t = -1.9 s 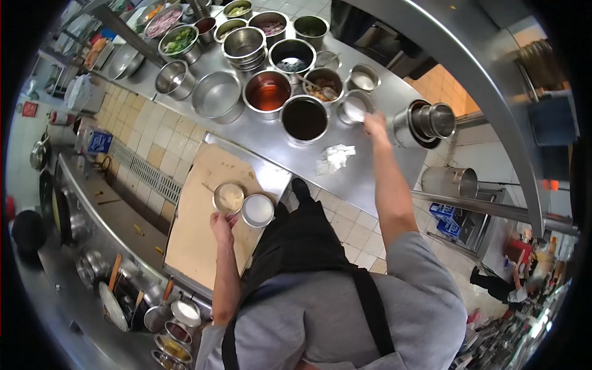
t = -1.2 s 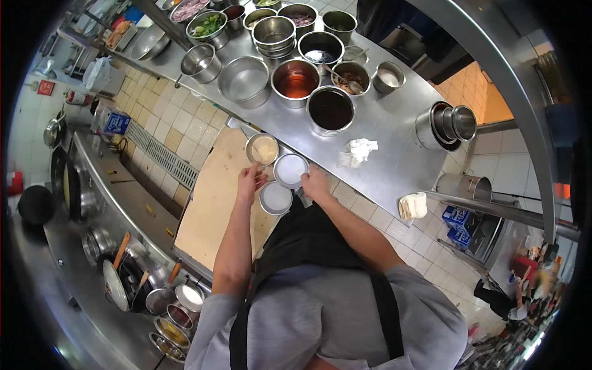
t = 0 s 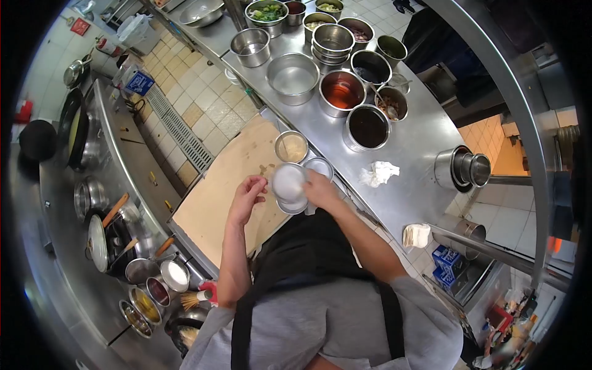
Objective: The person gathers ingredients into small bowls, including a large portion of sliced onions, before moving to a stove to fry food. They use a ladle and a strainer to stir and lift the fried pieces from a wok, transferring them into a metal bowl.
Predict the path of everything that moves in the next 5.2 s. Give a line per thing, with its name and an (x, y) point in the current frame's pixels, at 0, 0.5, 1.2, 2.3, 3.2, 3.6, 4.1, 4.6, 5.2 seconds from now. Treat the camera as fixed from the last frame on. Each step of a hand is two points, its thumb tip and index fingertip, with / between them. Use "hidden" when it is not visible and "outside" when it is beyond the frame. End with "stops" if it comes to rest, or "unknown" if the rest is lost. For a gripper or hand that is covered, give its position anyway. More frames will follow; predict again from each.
small steel bowl of white powder: (290, 182) (270, 174) stops
stack of empty steel bowls: (332, 43) (332, 43) (332, 43) (332, 43) (309, 11) (250, 37) (256, 37) stops
steel pot of chopped red onion: (358, 33) (358, 33) (358, 33) (358, 33) (358, 33) (358, 33) (358, 33) (355, 31) (246, 215)
left hand: (264, 184)/(263, 180) (257, 178)/(254, 176) (283, 141)/(281, 139) (325, 103)/(322, 105) (236, 66)/(229, 69) (242, 61)/(241, 59) (274, 101)/(275, 99) (242, 165)/(243, 164) (214, 228)/(215, 226)
right hand: (307, 182)/(304, 172) (276, 133)/(280, 134) (326, 159)/(325, 157) (401, 86)/(402, 85) (327, 15)/(322, 21) (258, 32)/(264, 42) (373, 42)/(372, 43) (371, 27)/(378, 28) (256, 195)/(258, 190)

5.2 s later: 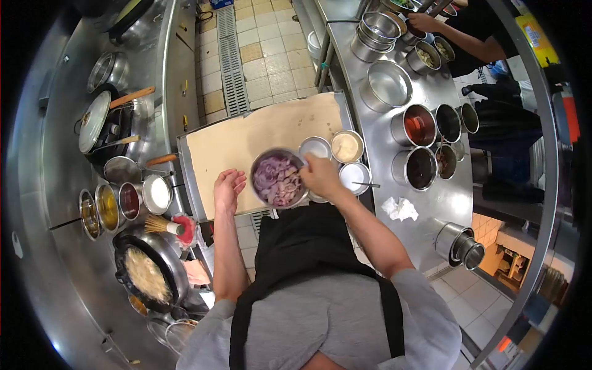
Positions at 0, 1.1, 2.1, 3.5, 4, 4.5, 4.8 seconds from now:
steel pot of chopped leek: (426, 57) (425, 56) (356, 85) (297, 118) stops
steel pot of chopped leek: (443, 50) (443, 50) (443, 50) (478, 170) (431, 235) (424, 241) (424, 241)
steel pot of brown pieces with spoon: (445, 161) (445, 161) (445, 161) (445, 161) (445, 161) (446, 167) (438, 200)
left hand: (234, 172)/(235, 170) (260, 168)/(259, 169) (263, 132)/(263, 135) (275, 132)/(271, 131) (271, 150)/(268, 146) (279, 160)/(277, 156) (287, 157)/(285, 154)
right hand: (304, 167)/(307, 163) (437, 58)/(440, 53) (382, 84)/(380, 72) (484, 184)/(484, 179) (433, 248)/(434, 255) (444, 181)/(441, 180) (448, 210)/(447, 200)

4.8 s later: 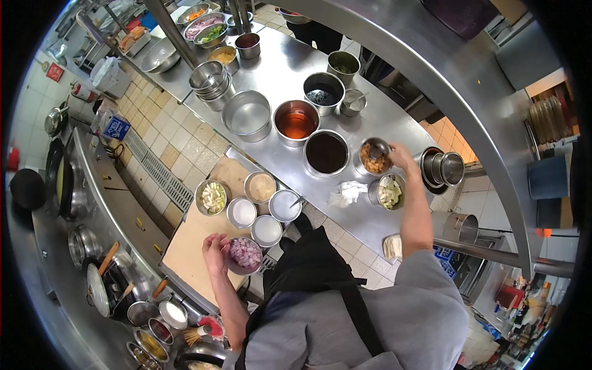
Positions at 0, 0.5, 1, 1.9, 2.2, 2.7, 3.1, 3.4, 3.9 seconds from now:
steel pot of dark sauce: (327, 153) (326, 152) (325, 163) (189, 246) (181, 252) (177, 255) stops
steel pot of red-amber liquid: (296, 121) (296, 121) (296, 121) (314, 154) (272, 212) (206, 283) (207, 302) (203, 304) (202, 304)
left hand: (217, 236)/(216, 234) (303, 162)/(300, 159) (308, 172)/(304, 169) (185, 265)/(183, 265) (179, 268)/(178, 269) (177, 270)/(178, 270) (198, 310)/(199, 307) (197, 311)/(193, 309) (206, 235)/(203, 230)
right hand: (390, 155)/(384, 147) (350, 138)/(351, 139) (344, 134)/(345, 145) (336, 159)/(336, 159) (295, 217)/(293, 215) (219, 281)/(216, 275) (213, 296)/(213, 291) (208, 304)/(214, 299) (328, 108)/(328, 114)

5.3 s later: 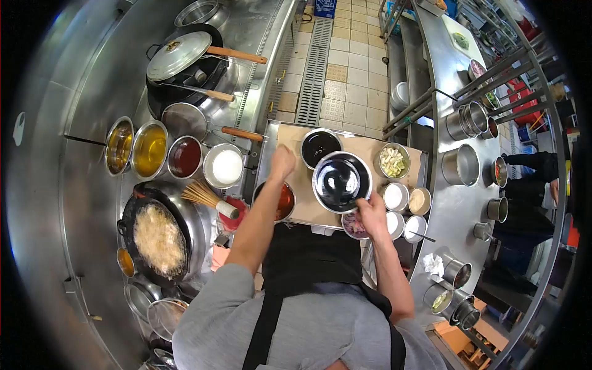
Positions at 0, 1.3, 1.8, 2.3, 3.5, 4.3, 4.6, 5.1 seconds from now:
steel pot of chopped leek: (439, 299) (439, 299) (439, 299) (441, 300) (345, 195) (432, 302) stops
steel pot of glossy black sauce: (341, 182) (277, 152) stops
left hand: (286, 153)/(285, 149) (280, 126)/(279, 120) (329, 164)/(329, 160) (353, 210)/(351, 205) (318, 182)/(317, 179) (360, 195)/(358, 192) (387, 199)/(386, 195) (386, 199)/(383, 196)
right hand: (359, 200)/(355, 193) (325, 163)/(328, 167) (453, 273)/(447, 270) (433, 302)/(429, 301) (349, 213)/(345, 217) (432, 298)/(428, 296) (457, 278)/(455, 276) (474, 258)/(468, 257)

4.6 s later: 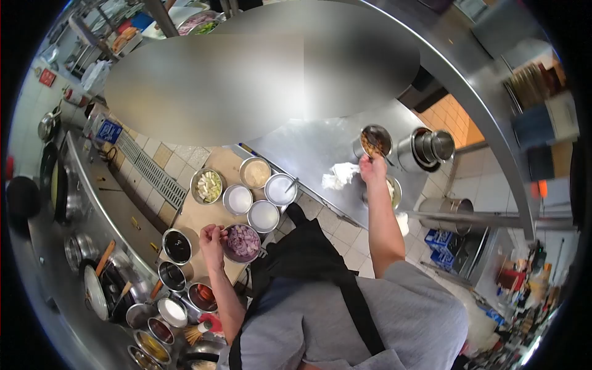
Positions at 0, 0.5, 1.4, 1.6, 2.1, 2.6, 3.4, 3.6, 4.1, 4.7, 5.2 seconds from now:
left hand: (216, 227)/(215, 225) (218, 226)/(217, 225) (221, 253)/(219, 253) (218, 253)/(217, 254) (230, 290)/(230, 291) (231, 282)/(231, 282) (211, 255)/(207, 255) (210, 249)/(207, 248) (244, 272)/(233, 266) (240, 274)/(234, 271) (228, 279)/(222, 277)
right hand: (373, 150)/(369, 151) (345, 131)/(339, 140) (282, 84)/(285, 79) (243, 69)/(245, 65) (211, 67)/(215, 70) (214, 72)/(221, 72) (315, 199)/(312, 196) (330, 203)/(327, 199) (307, 230)/(307, 224) (284, 240)/(282, 234) (284, 252)/(284, 244)

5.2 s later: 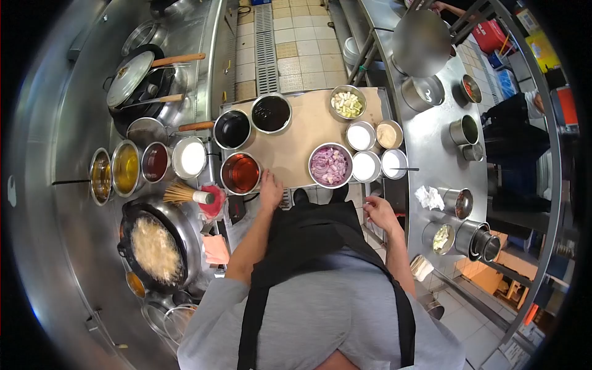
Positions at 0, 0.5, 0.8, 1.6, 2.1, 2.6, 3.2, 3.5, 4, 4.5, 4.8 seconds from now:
large steel pot of water: (424, 92) (424, 92) (424, 92) (424, 92) (425, 90) (395, 97) (280, 159) (281, 162) stops
left hand: (280, 182)/(273, 175) (281, 184)/(275, 177) (281, 185)/(275, 178) (410, 74)/(408, 79) (418, 67)/(418, 73) (375, 82)/(376, 87) (251, 178)/(256, 177) (258, 183)/(259, 182) (266, 183)/(266, 182) (270, 187)/(271, 186) (258, 166)/(256, 168)
right hand: (365, 206)/(364, 201) (335, 187)/(335, 191) (335, 179)/(332, 187) (451, 97)/(448, 101) (448, 91)/(445, 97) (423, 91)/(421, 95) (303, 137)/(301, 138) (299, 138)/(298, 138) (295, 139)/(294, 140) (295, 141)/(295, 139) (334, 200)/(336, 203)

